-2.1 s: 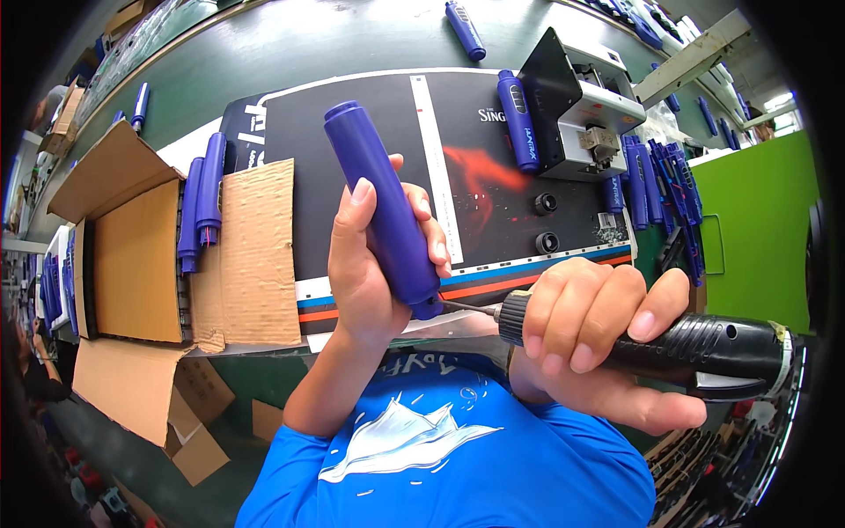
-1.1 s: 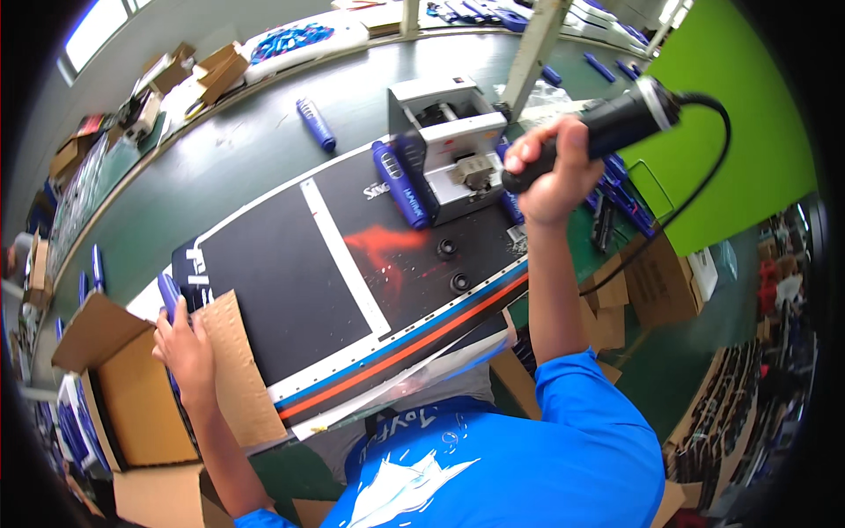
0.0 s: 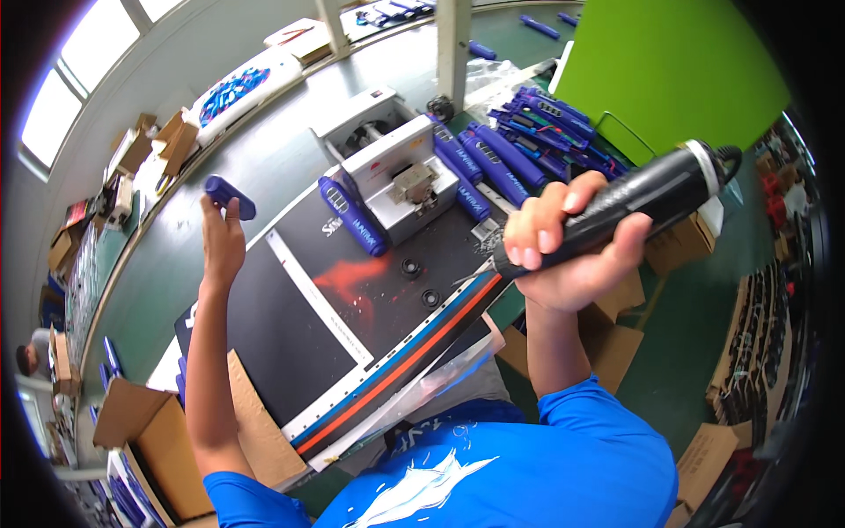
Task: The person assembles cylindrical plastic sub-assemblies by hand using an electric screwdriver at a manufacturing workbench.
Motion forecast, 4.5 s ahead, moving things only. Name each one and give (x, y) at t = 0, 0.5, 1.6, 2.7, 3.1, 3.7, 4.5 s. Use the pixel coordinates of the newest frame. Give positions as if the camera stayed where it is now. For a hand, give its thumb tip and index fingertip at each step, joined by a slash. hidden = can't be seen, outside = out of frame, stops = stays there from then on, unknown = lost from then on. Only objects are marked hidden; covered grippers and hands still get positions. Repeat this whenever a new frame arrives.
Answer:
black electric screwdriver: (614, 211) (466, 374) (477, 326) (496, 226) (433, 403) (412, 434) (507, 87)
blue plastic cylindrical housing: (230, 198) (238, 402) (260, 397) (269, 390) (261, 391) (255, 392) (206, 357)
left hand: (232, 202)/(226, 195) (216, 384)/(226, 337) (240, 379)/(261, 336) (242, 376)/(262, 335) (235, 375)/(259, 330) (237, 376)/(260, 334) (236, 350)/(226, 352)
right hand: (656, 227)/(577, 199) (586, 413)/(464, 362) (574, 365)/(466, 312) (559, 212)/(461, 213) (531, 468)/(409, 401) (471, 496)/(385, 431) (473, 86)/(454, 112)

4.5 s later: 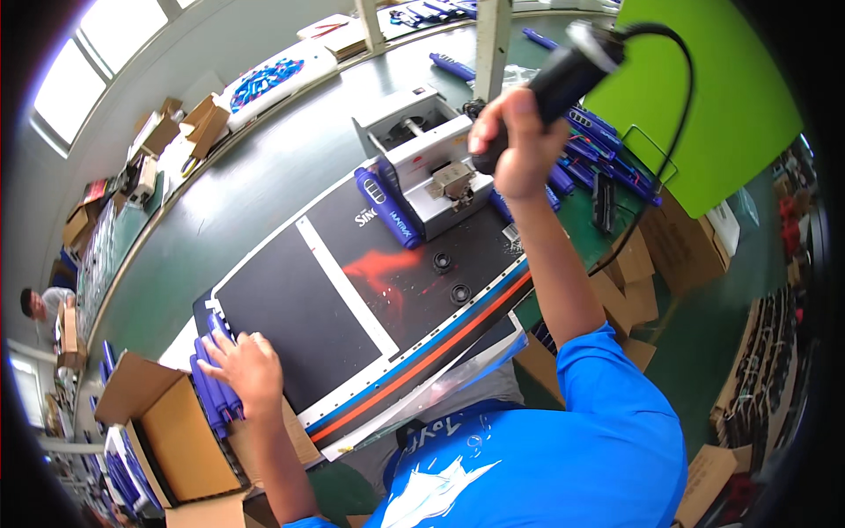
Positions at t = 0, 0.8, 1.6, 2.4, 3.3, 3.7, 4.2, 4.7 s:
black electric screwdriver: (548, 95) (579, 196) (445, 382) (557, 174) (682, 230) (695, 263) (544, 98) (525, 102)
blue plastic cylindrical housing: (387, 207) (325, 254) (283, 372) (247, 330) (246, 350) stops
blue plastic cylindrical housing: (500, 205) (500, 205) (500, 205) hidden hidden (511, 180) (310, 397) (354, 425)
left hand: (255, 336)/(244, 337) (326, 276)/(319, 249) (254, 362)/(271, 316) (272, 332)/(254, 308) (505, 226)/(510, 211) (512, 224)/(529, 181) (255, 388)/(254, 347) (315, 403)/(329, 365)
right hand: (518, 91)/(496, 114) (632, 206)/(549, 191) (529, 431)/(430, 381) (588, 173)/(519, 168) (715, 240)/(670, 211) (728, 277)/(692, 238) (519, 99)/(499, 122) (472, 111)/(472, 131)

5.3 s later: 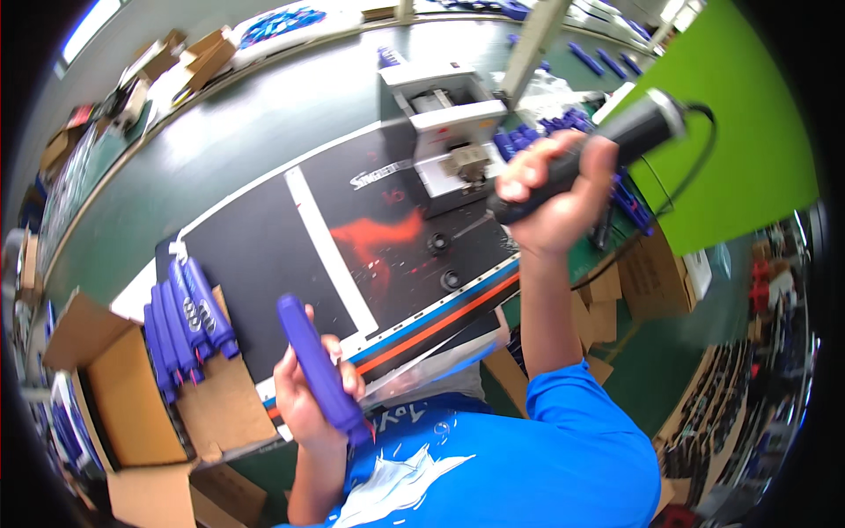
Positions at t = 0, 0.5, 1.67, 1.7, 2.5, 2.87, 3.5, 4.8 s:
black electric screwdriver: (588, 158) (553, 372) (517, 349) (524, 339) (677, 363) (675, 354) (587, 98) (597, 149)
blue plastic cylindrical housing: (322, 370) (287, 332) (298, 286) (287, 282) (233, 258) stops
blue plastic cylindrical housing: hidden hidden hidden hidden (467, 117) (534, 129) (315, 413) (312, 364)
left hand: (284, 349)/(309, 312) (255, 313)/(288, 289) (301, 269)/(264, 235) (291, 270)/(263, 235) (502, 149)/(514, 145) (551, 149)/(555, 116) (268, 394)/(285, 349) (269, 361)/(280, 325)
right hand: (612, 146)/(557, 147) (653, 423)/(561, 366) (564, 410)/(479, 340) (577, 398)/(493, 333) (702, 389)/(688, 346) (698, 372)/(679, 339) (558, 83)/(537, 98) (618, 135)/(565, 138)

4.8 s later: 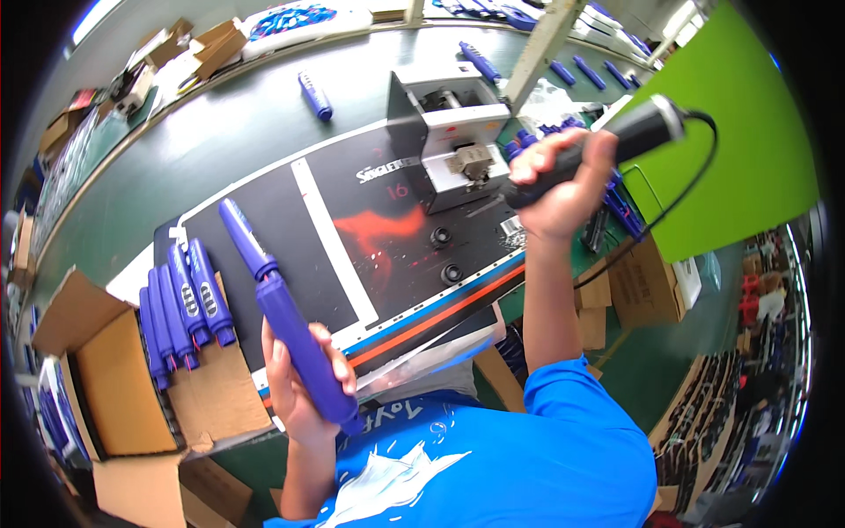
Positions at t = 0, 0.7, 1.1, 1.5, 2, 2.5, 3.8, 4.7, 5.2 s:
black electric screwdriver: (594, 152) (563, 345) (532, 353) (541, 342) (596, 296) (612, 310) (593, 164) (535, 324) (554, 329)
blue plastic cylindrical housing: (309, 354) (285, 310) (274, 319) (308, 293) (259, 228) (240, 245) stops
blue plastic cylindrical housing: (314, 95) (314, 95) (314, 95) (314, 95) (314, 95) (265, 101) (283, 324) (290, 306) (320, 289)
left hand: (270, 344)/(283, 309) (256, 287)/(283, 248) (251, 292)/(306, 276) (274, 279)/(318, 264) (258, 239)/(253, 219) (267, 132)/(276, 118) (236, 298)/(278, 251) (250, 276)/(297, 223) (279, 264)/(321, 221)
right hand: (613, 140)/(565, 141) (653, 398)/(571, 333) (624, 406)/(533, 344) (601, 401)/(519, 338) (636, 318)/(590, 284) (637, 329)/(597, 297) (615, 159)/(562, 153) (627, 364)/(525, 309) (607, 379)/(527, 321)

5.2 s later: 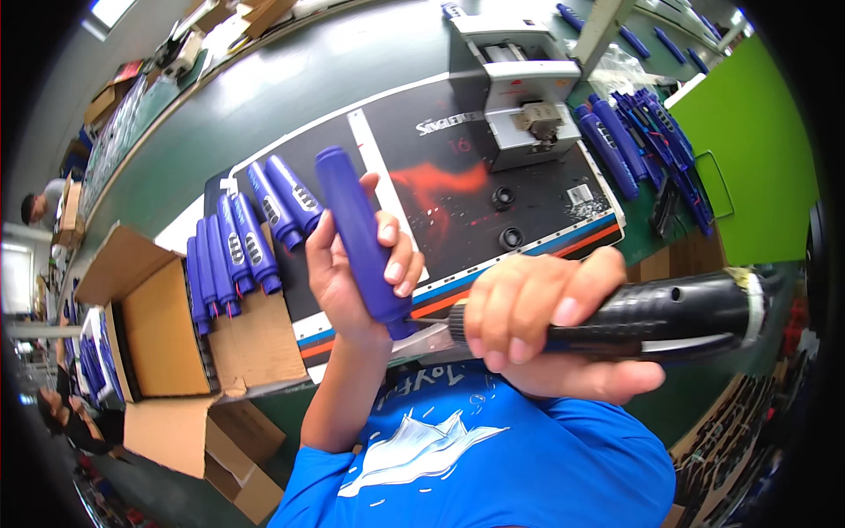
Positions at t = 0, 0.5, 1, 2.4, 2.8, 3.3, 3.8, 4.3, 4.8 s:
black electric screwdriver: (610, 319) (684, 307) (681, 356) (629, 59) (665, 200) (614, 314) (603, 320) (609, 297) (672, 294)
blue plastic cylindrical housing: (363, 242) (312, 175) (313, 186) stops
blue plastic cylindrical housing: (606, 152) (606, 152) (603, 153) (351, 286) (354, 262) (367, 235) (373, 231) (401, 215) (359, 185)
left hand: (324, 214)/(372, 171) (343, 171)/(320, 155) (599, 164)/(613, 161) (334, 282)/(349, 247) (324, 252)/(347, 220) (342, 222)/(367, 211) (354, 213)/(379, 219) (397, 192)/(389, 170) (410, 151)/(385, 152)
right hand: (655, 389)/(582, 304) (700, 352)/(674, 293) (687, 389)/(672, 339) (607, 41)/(590, 67) (738, 216)/(663, 168) (697, 400)/(624, 295) (666, 420)/(596, 302) (655, 372)/(592, 279) (685, 328)/(654, 279)

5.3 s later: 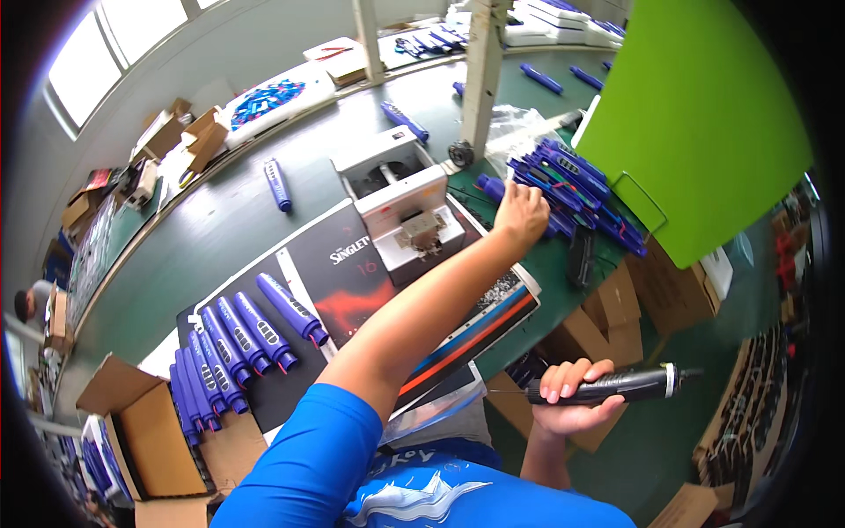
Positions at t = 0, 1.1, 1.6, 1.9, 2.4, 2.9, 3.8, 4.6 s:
black electric screwdriver: (605, 387) (468, 139) (518, 274) (478, 422) (456, 437) (441, 438) (428, 462) (561, 354)
blue plastic cylindrical housing: (508, 198) (295, 434) (297, 384) (304, 371) (303, 361) (288, 373) (308, 352) (298, 296)
blue plastic cylindrical housing: (277, 183) (277, 183) (277, 183) (277, 183) (277, 183) (277, 183) (277, 183) (202, 222)
left hand: (532, 213)/(534, 198) (262, 432)/(282, 401) (254, 384)/(278, 348) (254, 366)/(284, 328) (265, 363)/(276, 334) (250, 384)/(269, 358) (266, 364)/(274, 334) (227, 237)/(224, 230)
right hand: (626, 402)/(591, 373) (440, 139)/(440, 159) (584, 256)/(493, 251) (575, 466)/(474, 408) (538, 492)/(456, 435) (527, 495)/(432, 434) (471, 524)/(403, 454) (603, 369)/(554, 337)

